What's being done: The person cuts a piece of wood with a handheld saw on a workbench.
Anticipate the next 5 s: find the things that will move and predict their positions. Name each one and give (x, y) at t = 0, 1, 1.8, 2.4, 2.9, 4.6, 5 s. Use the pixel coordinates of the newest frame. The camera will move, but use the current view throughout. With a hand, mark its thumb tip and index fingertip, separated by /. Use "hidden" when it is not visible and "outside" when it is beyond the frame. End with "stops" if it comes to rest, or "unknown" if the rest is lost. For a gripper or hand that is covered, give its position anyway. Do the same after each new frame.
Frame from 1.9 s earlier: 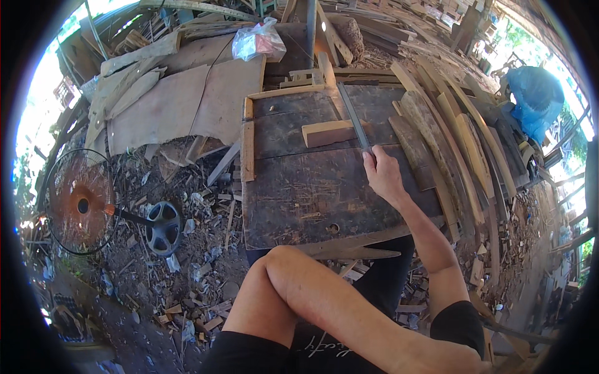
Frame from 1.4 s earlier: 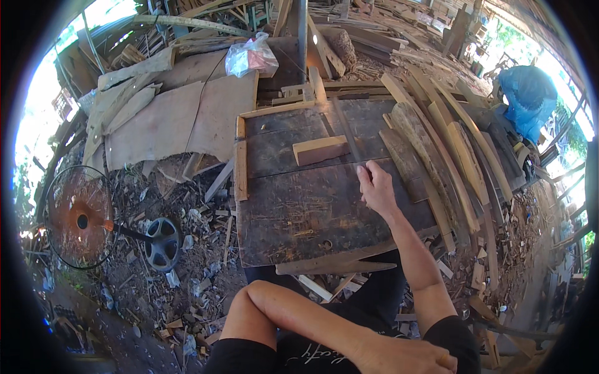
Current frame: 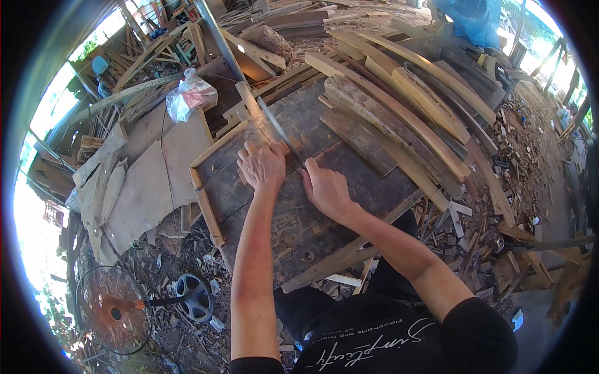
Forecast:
long thin metal saw blade: (280, 131) (285, 150) (286, 148) (298, 166) (294, 157) (286, 149) (282, 144)
small wooden block: (271, 152) (283, 151) (283, 148) (282, 149) (283, 145) (280, 147) (279, 141)
left hand: (272, 144)/(264, 149) (275, 143)/(271, 151) (274, 142)/(272, 151) (270, 140)/(268, 150) (272, 137)/(269, 147) (269, 139)/(267, 147) (269, 158)/(271, 143)
right hand: (306, 172)/(313, 172) (305, 177)/(307, 175) (302, 171)/(304, 167) (317, 197)/(320, 192) (314, 185)/(315, 182) (305, 171)/(305, 168) (288, 181)/(292, 186)

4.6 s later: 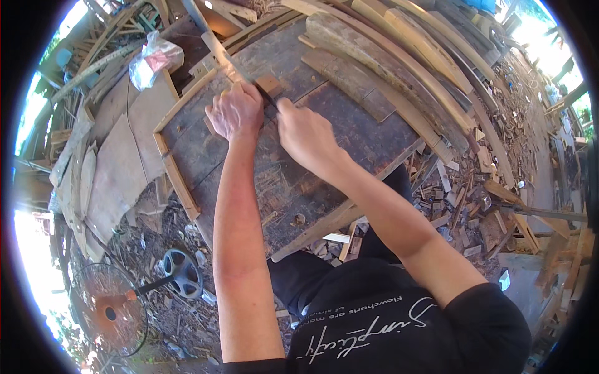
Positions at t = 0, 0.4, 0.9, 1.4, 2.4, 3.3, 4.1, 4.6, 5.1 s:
long thin metal saw blade: (265, 95) (260, 90) (253, 83) (247, 77) (276, 109) (273, 101) (318, 112) (292, 126) (285, 127)
small wooden block: (256, 94) (255, 89) (253, 83) (257, 92) (256, 90) (256, 85) (267, 93) (264, 108) (264, 109)
left hand: (244, 86)/(241, 97) (244, 109)/(245, 93) (242, 78)/(237, 89) (242, 87)/(239, 99) (241, 84)/(240, 97) (245, 82)/(242, 92) (258, 92)/(248, 95) (258, 116)/(256, 110) (257, 117)/(257, 110)
right hand: (288, 120)/(288, 116) (269, 132)/(273, 139) (268, 107)/(271, 106) (274, 115)/(275, 109) (306, 149)/(306, 144) (299, 142)/(300, 138) (343, 167)/(354, 168) (316, 162)/(323, 160) (312, 159)/(320, 156)

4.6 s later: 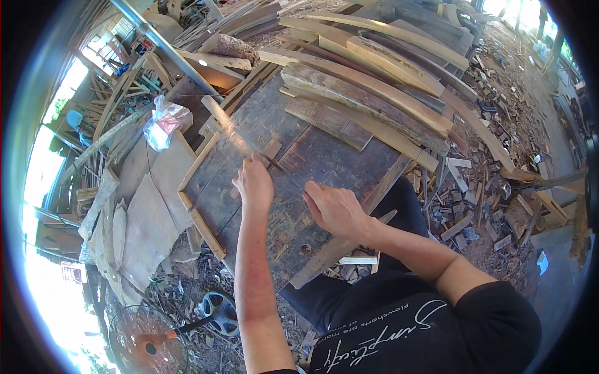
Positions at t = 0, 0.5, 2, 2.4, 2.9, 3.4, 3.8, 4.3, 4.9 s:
long thin metal saw blade: (284, 172) (279, 174) (243, 148) (240, 140) (239, 148) (243, 145) (244, 142) (245, 143) (241, 140)
small wooden block: (263, 159) (263, 159) (261, 153) (264, 144) (259, 150) (267, 152) (265, 147) (264, 148) (261, 143)
left hand: (259, 167)/(257, 162) (258, 168)/(257, 162) (257, 160)/(253, 156) (258, 159)/(255, 152) (254, 162)/(252, 154) (261, 163)/(257, 154) (263, 157)/(258, 152) (262, 154)/(256, 152) (260, 152)/(253, 150)
right hand: (310, 198)/(316, 195) (307, 196)/(314, 192) (283, 169)/(283, 166) (274, 157)/(273, 154) (284, 167)/(282, 163) (289, 173)/(290, 170) (289, 167)/(290, 163) (294, 172)/(293, 169) (280, 159)/(280, 157)

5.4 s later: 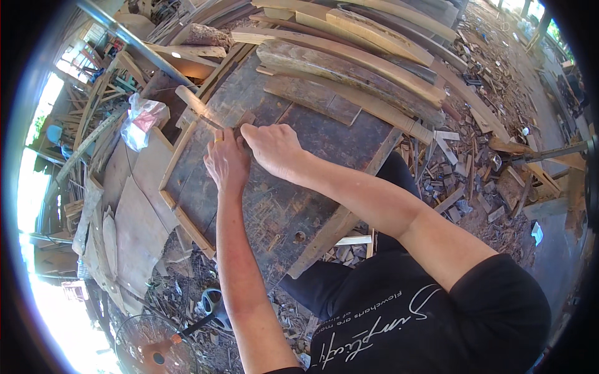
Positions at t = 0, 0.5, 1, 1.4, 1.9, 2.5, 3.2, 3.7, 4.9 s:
long thin metal saw blade: (215, 124) (215, 125) (218, 129) (217, 125) (226, 132) (250, 148) (220, 127) stops
right hand: (257, 140)/(256, 137) (256, 140)/(256, 138) (264, 145)/(261, 142) (258, 143)/(256, 140) (268, 148)/(266, 144) (289, 168)/(287, 166) (261, 145)/(258, 142) (263, 147)/(262, 143) (266, 150)/(266, 150)

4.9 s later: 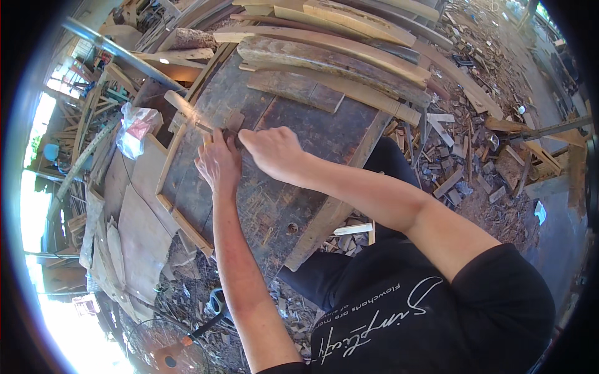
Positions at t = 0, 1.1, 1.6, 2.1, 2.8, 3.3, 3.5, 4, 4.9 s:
long thin metal saw blade: (209, 128) (233, 140) (216, 126) (221, 131) (240, 142) (242, 142) (213, 129) (213, 126) (220, 132)
right hand: (254, 145)/(254, 144) (270, 157)/(269, 156) (257, 146)/(258, 144) (265, 147)/(265, 145) (270, 155)/(271, 154) (282, 162)/(282, 161) (254, 144)/(253, 142) (253, 144)/(253, 142) (258, 153)/(258, 152)

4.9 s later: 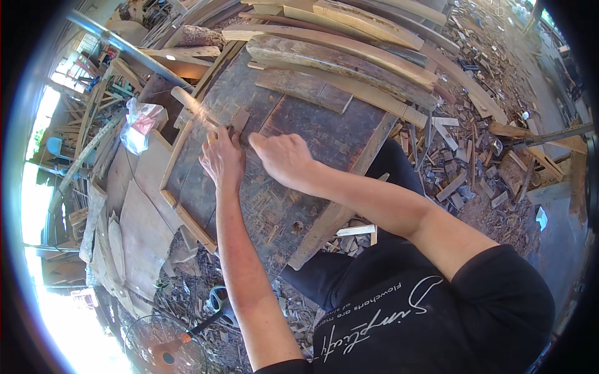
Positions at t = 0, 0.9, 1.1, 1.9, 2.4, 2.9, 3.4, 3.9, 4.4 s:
small wooden block: (237, 124) (238, 125) (236, 124) (237, 126) (237, 126) (236, 126) (237, 124) (246, 126) (250, 127)
left hand: (234, 135)/(226, 132) (235, 137)/(226, 135) (235, 137)/(226, 135) (234, 137)/(227, 134) (235, 137)/(228, 134) (235, 137)/(224, 137) (220, 124)/(222, 131) (225, 129)/(225, 137) (226, 131)/(225, 135)
right hand: (264, 151)/(264, 150) (264, 151)/(264, 148) (270, 153)/(270, 151) (271, 155)/(270, 153) (274, 157)/(273, 154) (268, 154)/(268, 151) (249, 139)/(249, 136) (255, 145)/(255, 144) (263, 151)/(263, 148)

